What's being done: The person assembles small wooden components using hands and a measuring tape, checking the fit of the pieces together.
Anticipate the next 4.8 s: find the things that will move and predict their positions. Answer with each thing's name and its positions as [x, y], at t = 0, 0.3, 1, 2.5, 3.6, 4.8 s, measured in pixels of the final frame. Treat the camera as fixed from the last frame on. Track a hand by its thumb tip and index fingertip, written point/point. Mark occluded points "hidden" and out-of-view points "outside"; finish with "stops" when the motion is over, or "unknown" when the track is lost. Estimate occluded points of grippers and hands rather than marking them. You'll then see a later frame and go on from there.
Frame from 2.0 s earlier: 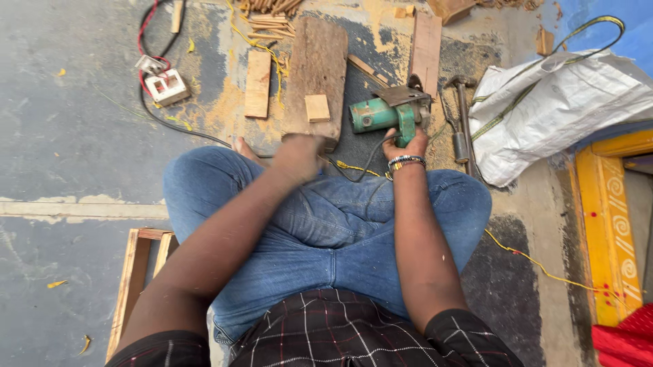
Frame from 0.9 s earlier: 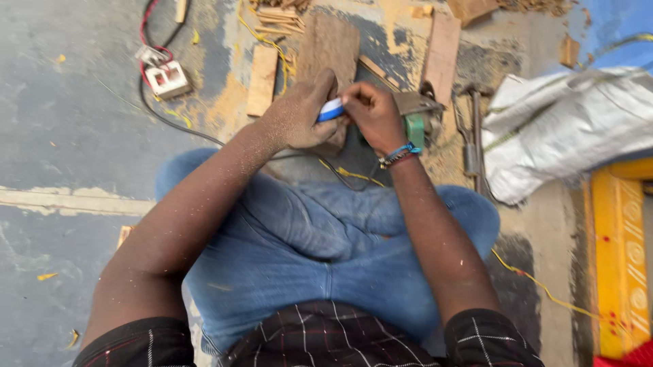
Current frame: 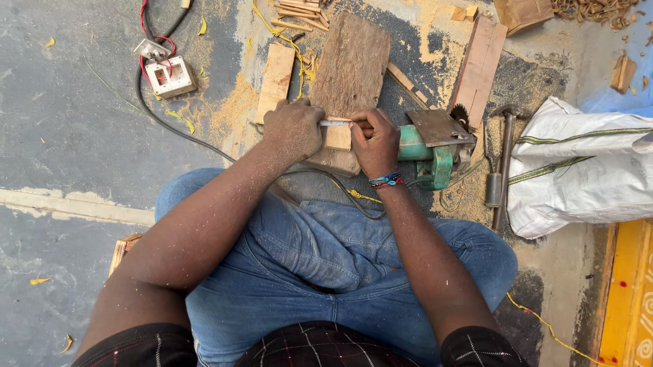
small square wooden block: [338, 136] [337, 132] [337, 130] [336, 128] [383, 106] [377, 105]
blue and white tape measure: [312, 123] [313, 118] [315, 119] [311, 144] [345, 140] [345, 140]
left hand: [316, 127]/[316, 121] [320, 124]/[314, 118] [320, 120]/[315, 116] [310, 142]/[315, 134] [361, 120]/[372, 92] [362, 109]/[362, 106]
right hand: [352, 123]/[354, 117] [339, 134]/[352, 112] [337, 136]/[361, 107] [334, 155]/[351, 113] [403, 122]/[394, 103] [408, 112]/[383, 108]

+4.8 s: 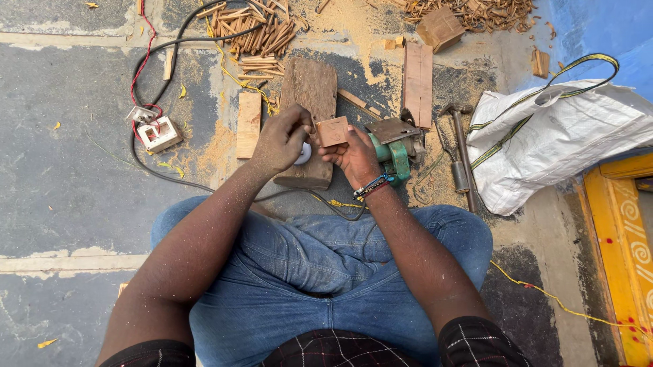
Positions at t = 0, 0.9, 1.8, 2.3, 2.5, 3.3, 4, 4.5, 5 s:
small square wooden block: [333, 131] [318, 124] [308, 126] [161, 185] [62, 282] outside outside outside outside
rectangular plywood frame: [123, 291] [123, 291] [123, 291] [123, 291] [123, 291] [123, 291] [123, 291] [123, 291] [135, 313]
left hand: [305, 127]/[305, 125] [317, 139]/[311, 107] [311, 138]/[307, 109] [176, 192]/[149, 185] [93, 277]/[32, 280] outside outside outside outside
right hand: [350, 125]/[331, 128] [330, 131]/[325, 121] [323, 136]/[320, 123] [305, 150]/[301, 138] [295, 155]/[290, 147] [269, 171]/[263, 166] [265, 169]/[260, 164] [199, 203]/[196, 203] [151, 344]/[129, 346]

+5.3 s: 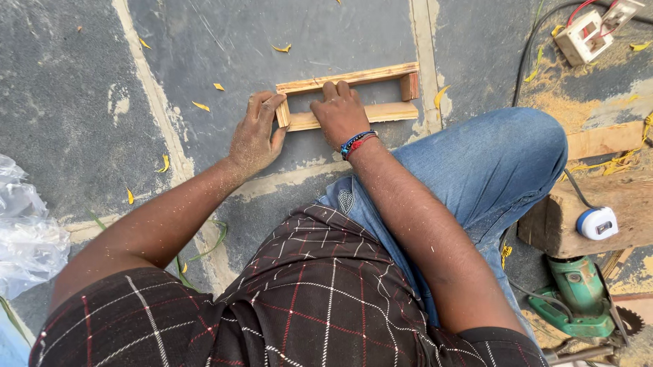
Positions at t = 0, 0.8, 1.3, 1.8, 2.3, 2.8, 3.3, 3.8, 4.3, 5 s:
small square wooden block: [283, 112] [283, 110] [280, 108] [279, 109] [279, 111] [272, 108] [264, 105] [262, 102] [281, 92] hidden
blue and white tape measure: [597, 223] [597, 223] [597, 223] [597, 223] [597, 223] [597, 223] [597, 223] [597, 223] [597, 223] [545, 224]
rectangular plywood frame: [349, 97] [343, 101] [343, 103] [343, 104] [342, 106] [336, 103] [323, 93] [324, 91] [361, 70] outside
left hand: [280, 131]/[280, 95] [282, 114]/[268, 103] [283, 118]/[270, 119] [286, 118]/[273, 118] [290, 116]/[270, 109] [324, 124]/[304, 68] [353, 120]/[349, 68] [351, 115]/[350, 70] [385, 102]/[382, 38] outside
right hand: [324, 113]/[320, 111] [323, 117]/[318, 111] [322, 115]/[321, 115] [320, 115]/[317, 113] [317, 114]/[315, 114] [342, 90]/[339, 79] [428, 51]/[434, 45] [450, 53]/[455, 50] [533, 130]/[532, 122] [520, 227]/[554, 221]

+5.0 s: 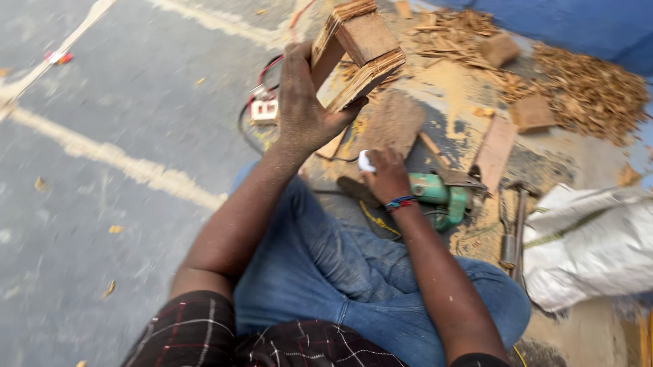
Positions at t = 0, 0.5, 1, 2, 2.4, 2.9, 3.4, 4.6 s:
blue and white tape measure: [367, 161] [439, 130] [490, 251] [497, 336] [489, 325] [474, 223] [431, 169] [429, 169]
rectangular plywood frame: [349, 59] [372, 71] [390, 76] [389, 111] [399, 98] [398, 109] [400, 91] [398, 93]
left hand: [365, 100]/[317, 50] [382, 104]/[347, 63] [395, 106]/[362, 65] [391, 137]/[364, 90] [400, 123]/[372, 79] [407, 135]/[381, 80] [408, 114]/[387, 61] [407, 110]/[380, 61]
right hand: [365, 176]/[369, 154] [461, 131]/[466, 107] [523, 211]/[507, 213] [506, 250]/[512, 237] [470, 249]/[500, 243] [451, 236]/[497, 236] [440, 166]/[421, 147] [445, 156]/[419, 143]

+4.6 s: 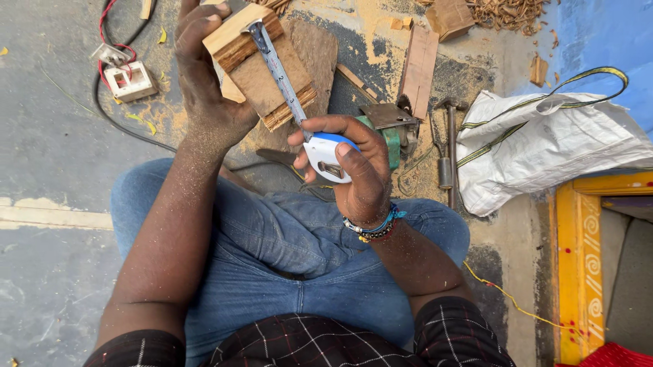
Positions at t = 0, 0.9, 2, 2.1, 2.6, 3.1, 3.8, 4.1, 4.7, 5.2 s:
blue and white tape measure: [332, 157] [331, 105] [305, 98] [311, 96] [314, 87] [307, 87] [308, 84] [303, 75] [307, 78] [308, 82]
rectangular plywood frame: [257, 67] [246, 57] [13, 274] [29, 288] [53, 295] [50, 298] [28, 306] stops
left hand: [288, 76]/[214, 20] [273, 70]/[219, 18] [75, 257]/[21, 223] [82, 268]/[31, 239] [109, 270]/[42, 249] [112, 271]/[43, 239] [120, 277]/[75, 270] [175, 293]/[151, 276] [122, 256]/[101, 239] [87, 273]/outside
right hand: [344, 143]/[311, 125] [316, 102]/[324, 88] [296, 100]/[301, 87] [302, 96]/[306, 84] [308, 91]/[308, 76] [302, 89]/[302, 75] [296, 84]/[299, 67] [290, 81]/[295, 50] [305, 96]/[313, 53] [306, 99]/[317, 58]

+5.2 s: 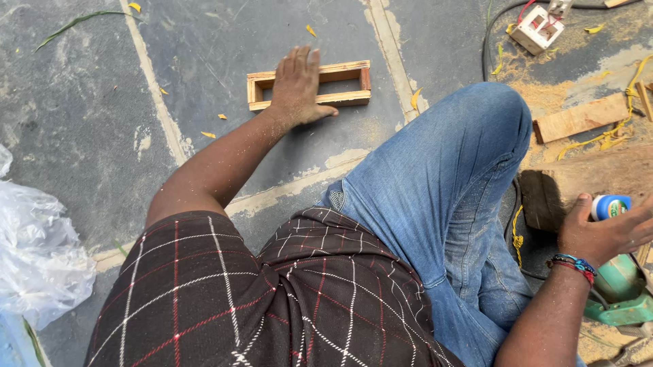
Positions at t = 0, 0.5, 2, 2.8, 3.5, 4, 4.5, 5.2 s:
small square wooden block: [254, 92] [263, 94] hidden hidden outside outside outside outside
blue and white tape measure: [611, 208] [608, 209] hidden hidden [630, 237] stops
rectangular plywood frame: [309, 86] [319, 83] [628, 210] [618, 206] [604, 254] [611, 257] [610, 256] [595, 256]
left hand: [336, 114]/[315, 53] [344, 106]/[320, 63] [615, 154]/[609, 218] [609, 151]/[626, 224] [585, 207]/[557, 262] [588, 207]/[558, 262] [588, 208]/[556, 261] [570, 208]/[546, 259]
right hand: [582, 211]/[650, 206] [584, 209]/outside [582, 216]/outside [590, 229]/[651, 207] outside outside outside outside

